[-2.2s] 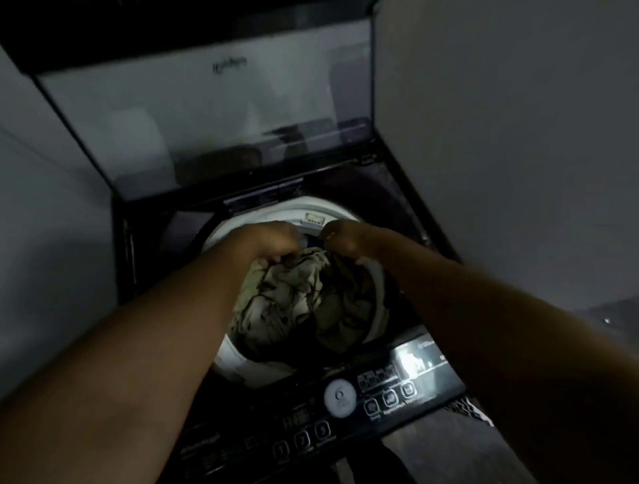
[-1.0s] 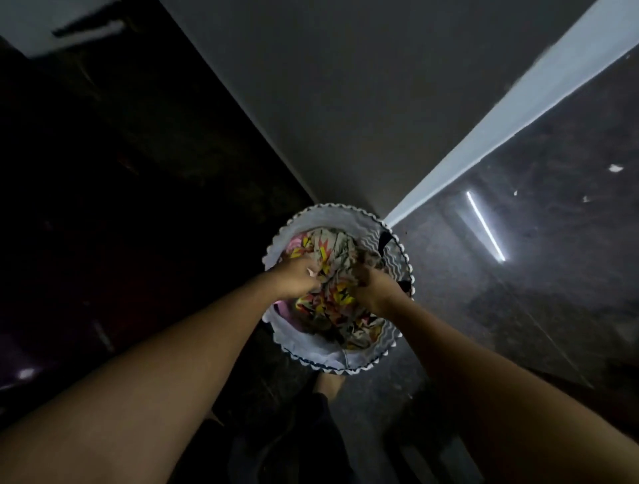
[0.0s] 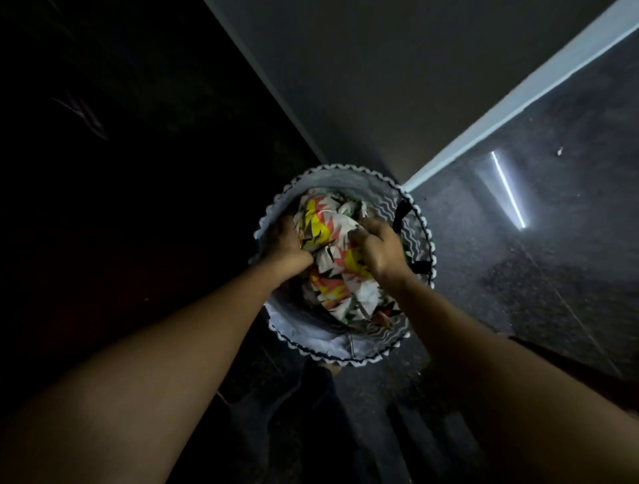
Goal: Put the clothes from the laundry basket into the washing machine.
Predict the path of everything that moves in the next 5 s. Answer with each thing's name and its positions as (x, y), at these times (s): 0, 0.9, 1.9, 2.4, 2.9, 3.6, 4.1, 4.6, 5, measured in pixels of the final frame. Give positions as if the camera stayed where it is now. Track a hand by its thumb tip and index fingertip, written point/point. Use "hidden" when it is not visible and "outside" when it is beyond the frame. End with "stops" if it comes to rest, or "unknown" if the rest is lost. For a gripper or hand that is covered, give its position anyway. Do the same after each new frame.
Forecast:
multicolored patterned cloth: (334, 254) hidden hidden hidden hidden outside outside outside outside

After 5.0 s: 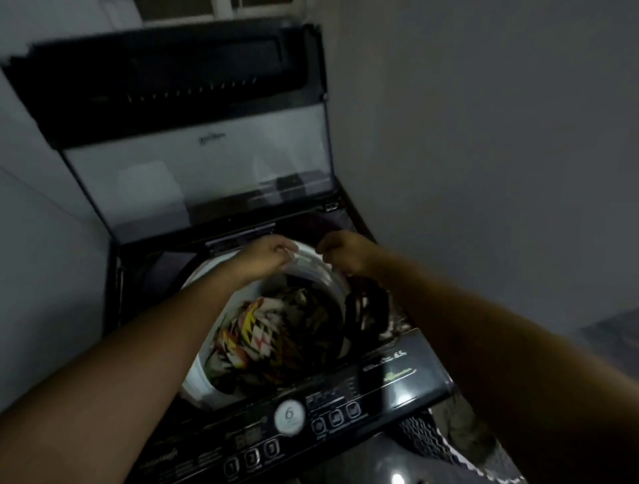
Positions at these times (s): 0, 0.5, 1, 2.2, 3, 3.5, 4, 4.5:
olive green garment: hidden (461, 404) (461, 404) (476, 392) (462, 409) (490, 394) (614, 373) outside
left hand: (290, 258)/(297, 256) (497, 278)/(501, 276) (479, 380)/(481, 377) (481, 403)/(480, 411) (458, 419)/(444, 414) (487, 374)/(486, 382) outside/(622, 343) (609, 141)/(634, 193)
right hand: (329, 261)/(320, 261) (524, 297)/(510, 291) (507, 397)/(498, 394) (463, 436)/(467, 408) (455, 445)/(461, 419) (514, 411)/(506, 406) (619, 434)/outside outside

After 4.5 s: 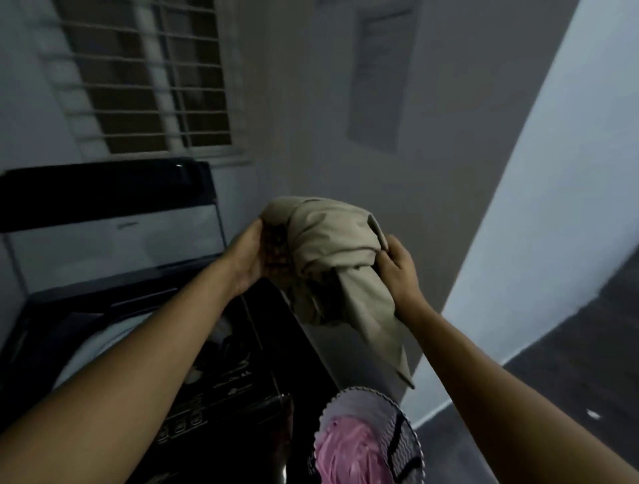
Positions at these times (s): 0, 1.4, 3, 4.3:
olive green garment: (329, 259) (105, 339) (156, 360) hidden
left hand: (275, 213)/(293, 235) (101, 334)/(97, 324) (142, 383)/(143, 371) (364, 434)/(360, 415)
right hand: (375, 253)/(376, 260) (179, 318)/(189, 325) (179, 366)/(184, 358) (388, 445)/(389, 429)

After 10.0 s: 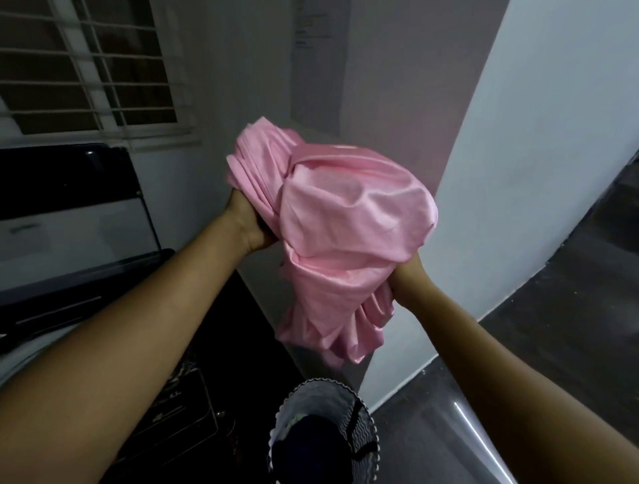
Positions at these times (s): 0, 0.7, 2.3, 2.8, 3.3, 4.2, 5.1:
pink satin cloth: (339, 234) (64, 239) hidden hidden (78, 418) stops
left hand: (265, 156)/(304, 170) outside unknown
right hand: (374, 236)/(375, 236) (127, 222)/(123, 226) unknown

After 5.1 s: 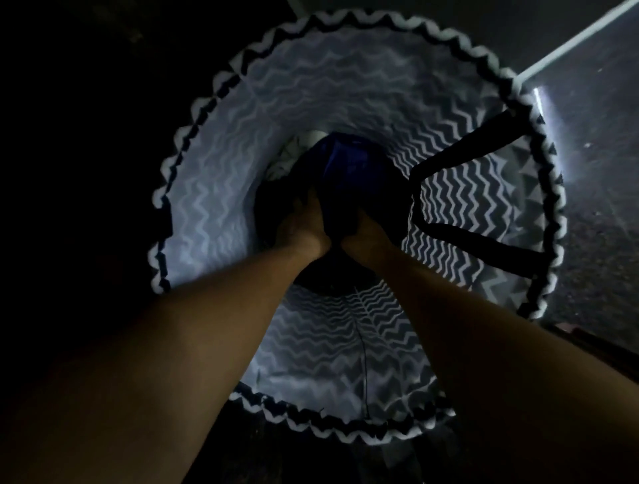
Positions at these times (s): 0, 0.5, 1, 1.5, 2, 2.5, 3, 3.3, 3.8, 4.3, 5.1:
blue satin cloth: (342, 195) (369, 239) hidden hidden hidden hidden hidden hidden hidden hidden hidden
left hand: (327, 234)/(312, 186) (394, 196)/(394, 215) unknown
right hand: (340, 239)/(348, 210) (351, 276)/(386, 211) unknown

